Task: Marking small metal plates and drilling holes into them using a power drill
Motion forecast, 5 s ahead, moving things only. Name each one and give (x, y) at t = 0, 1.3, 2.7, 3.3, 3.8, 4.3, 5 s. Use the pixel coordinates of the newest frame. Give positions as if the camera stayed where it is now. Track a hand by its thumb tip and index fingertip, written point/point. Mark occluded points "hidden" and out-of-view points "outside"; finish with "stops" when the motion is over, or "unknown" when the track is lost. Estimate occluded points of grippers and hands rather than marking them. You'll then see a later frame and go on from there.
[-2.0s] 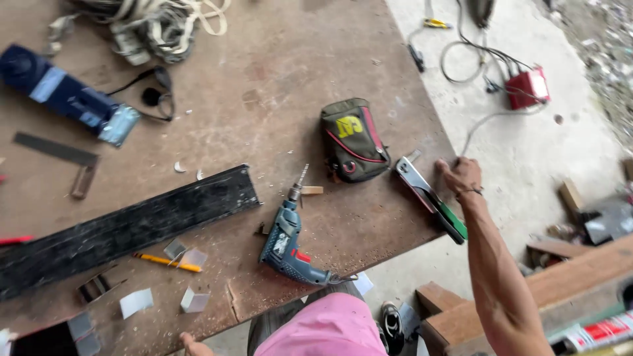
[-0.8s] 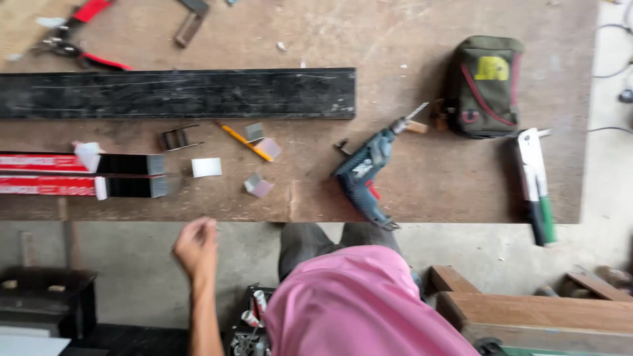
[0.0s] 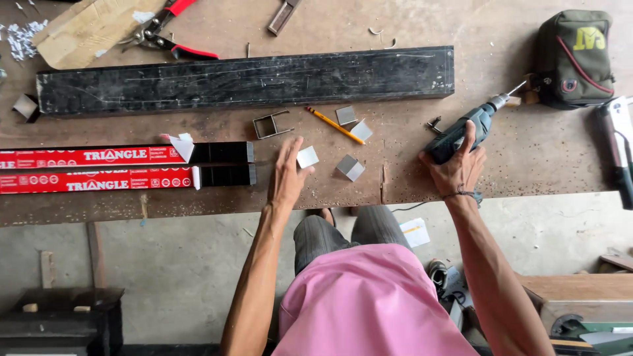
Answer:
teal corded power drill: (463, 133) (415, 222) (340, 237) (320, 223) (326, 224) (355, 227) (351, 225)
small aluminum angle bracket: (349, 168) (324, 206) (319, 201) (333, 206) (332, 206) (326, 207) (323, 205)
left hand: (312, 166)/(302, 137) (326, 206)/(317, 211) (313, 197)/(316, 207) (330, 208)/(335, 219) (328, 210)/(334, 223) (326, 207)/(334, 213) (323, 197)/(330, 210)
right hand: (419, 156)/(470, 121) (417, 246)/(420, 211) (330, 263)/(344, 221) (316, 249)/(310, 199) (328, 252)/(320, 202) (348, 251)/(358, 205) (348, 246)/(351, 203)

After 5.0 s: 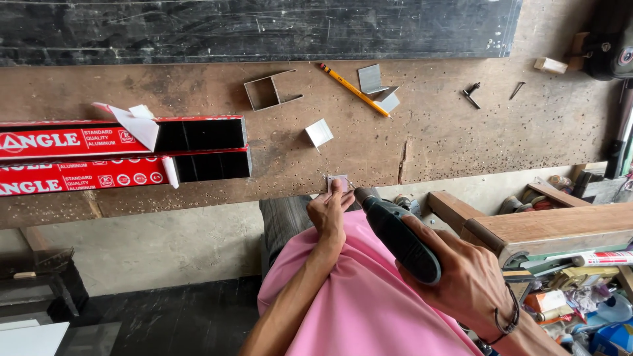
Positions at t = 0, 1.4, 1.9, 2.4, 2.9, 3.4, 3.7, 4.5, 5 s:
teal corded power drill: (400, 235) (390, 233) (383, 230) (386, 219) (385, 224) (387, 226) (389, 228) (404, 244) (397, 245)
right hand: (402, 266)/(406, 215) (395, 262)/(395, 211) (393, 264)/(380, 205) (397, 245)/(379, 190) (392, 248)/(371, 205) (387, 250)/(368, 217) (394, 250)/(368, 219) (410, 273)/(408, 221) (403, 274)/(400, 221)

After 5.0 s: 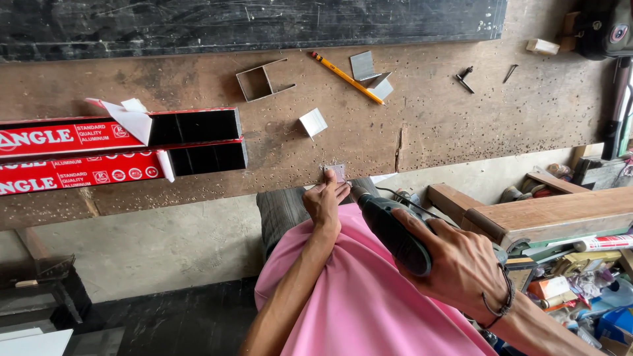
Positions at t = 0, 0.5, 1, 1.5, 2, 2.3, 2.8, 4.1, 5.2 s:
teal corded power drill: (396, 231) (394, 231) (392, 232) (384, 231) (387, 222) (386, 228) (389, 226) (400, 247) (377, 240)
right hand: (403, 260)/(397, 208) (403, 262)/(396, 209) (401, 261)/(394, 209) (403, 275)/(381, 209) (396, 250)/(384, 197) (393, 256)/(379, 204) (391, 253)/(373, 213) (405, 276)/(405, 224) (386, 267)/(379, 219)

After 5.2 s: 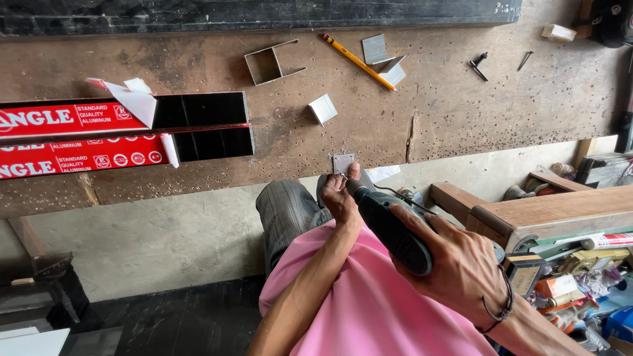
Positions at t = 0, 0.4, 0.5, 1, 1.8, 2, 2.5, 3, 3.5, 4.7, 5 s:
teal corded power drill: (393, 227) (383, 227) (381, 227) (376, 222) (379, 218) (381, 218) (404, 221) (399, 215) (397, 215) (393, 205) (418, 224)
left hand: (356, 166)/(354, 175) (355, 164)/(349, 188) (355, 165)/(352, 180) (356, 166)/(354, 176) (357, 166)/(352, 170) (357, 167)/(348, 185) (341, 170)/(350, 176) (339, 168)/(352, 175) (339, 167)/(353, 183) (342, 168)/(352, 174) (344, 168)/(351, 171)
right hand: (402, 256)/(395, 205) (390, 259)/(386, 204) (389, 260)/(383, 204) (383, 251)/(370, 202) (385, 240)/(362, 208) (392, 245)/(368, 205) (415, 251)/(407, 196) (409, 244)/(402, 191) (406, 241)/(397, 190) (406, 230)/(374, 194) (438, 259)/(416, 199)

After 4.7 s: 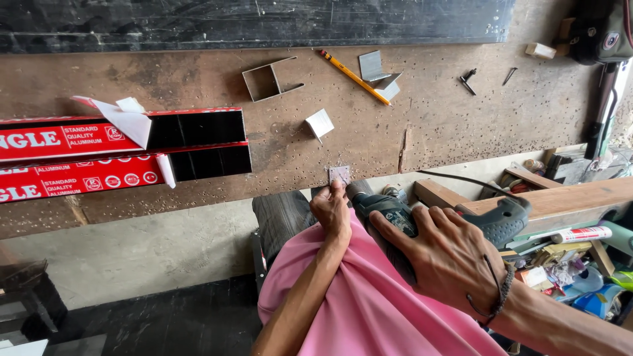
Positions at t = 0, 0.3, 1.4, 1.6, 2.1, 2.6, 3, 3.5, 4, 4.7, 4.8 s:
teal corded power drill: (391, 224) (415, 243) (453, 243) (439, 247) (426, 246) (408, 231) (404, 230) (397, 220) (397, 212) stops
small aluminum angle bracket: (339, 176) (338, 176) (355, 102) stops
small aluminum angle bracket: (319, 124) (319, 124) (324, 192) (326, 193) (329, 180) (329, 173) (330, 174) stops
left hand: (336, 179)/(345, 184) (337, 180)/(344, 182) (331, 209)/(330, 202) (339, 209)/(333, 201) (337, 187)/(331, 188) (337, 169)/(352, 186) (340, 166)/(350, 181) (331, 172)/(347, 183) (333, 172)/(349, 185) stops
right hand: (403, 248)/(373, 214) (433, 276)/(413, 220) (455, 275)/(458, 221) (441, 278)/(443, 225) (427, 273)/(429, 223) (412, 260)/(413, 209) (409, 255)/(406, 207) (409, 248)/(398, 193) (404, 240)/(391, 187) (401, 243)/(377, 207) (406, 240)/(375, 209)

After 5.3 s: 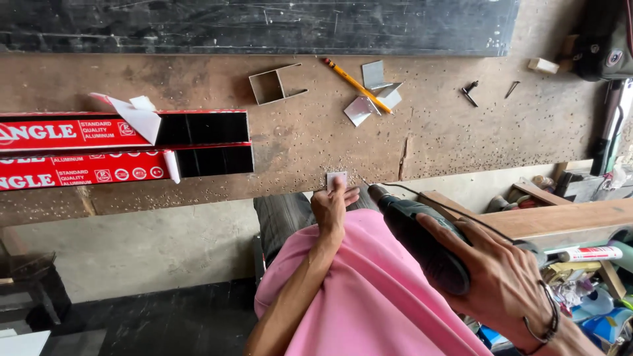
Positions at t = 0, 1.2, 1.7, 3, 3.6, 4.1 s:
teal corded power drill: (420, 237) (386, 234) (371, 229) (417, 245) (411, 252) (404, 248)
left hand: (343, 176)/(354, 187) (339, 181)/(344, 206) (342, 185)/(347, 205) (343, 184)/(351, 198) (338, 180)/(345, 193) (339, 181)/(335, 201)
right hand: (434, 274)/(424, 213) (394, 257)/(389, 212) (378, 257)/(365, 211) (436, 282)/(417, 216) (417, 282)/(415, 229) (411, 274)/(408, 225)

